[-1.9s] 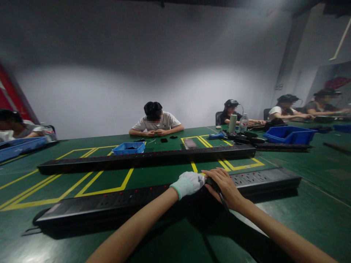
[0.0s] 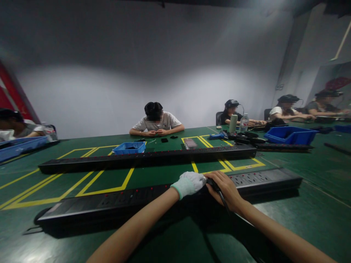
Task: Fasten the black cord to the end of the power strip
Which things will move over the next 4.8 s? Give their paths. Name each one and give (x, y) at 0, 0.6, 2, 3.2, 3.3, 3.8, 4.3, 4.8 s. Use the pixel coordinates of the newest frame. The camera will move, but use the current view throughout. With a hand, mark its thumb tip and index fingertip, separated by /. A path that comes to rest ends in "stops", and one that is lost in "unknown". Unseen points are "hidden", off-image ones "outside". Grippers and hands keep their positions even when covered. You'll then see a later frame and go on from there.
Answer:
left hand: (203, 180)/(201, 182) (204, 179)/(202, 180) (204, 180)/(201, 181) (205, 178)/(206, 175) (205, 178)/(206, 174) (205, 179)/(203, 178) stops

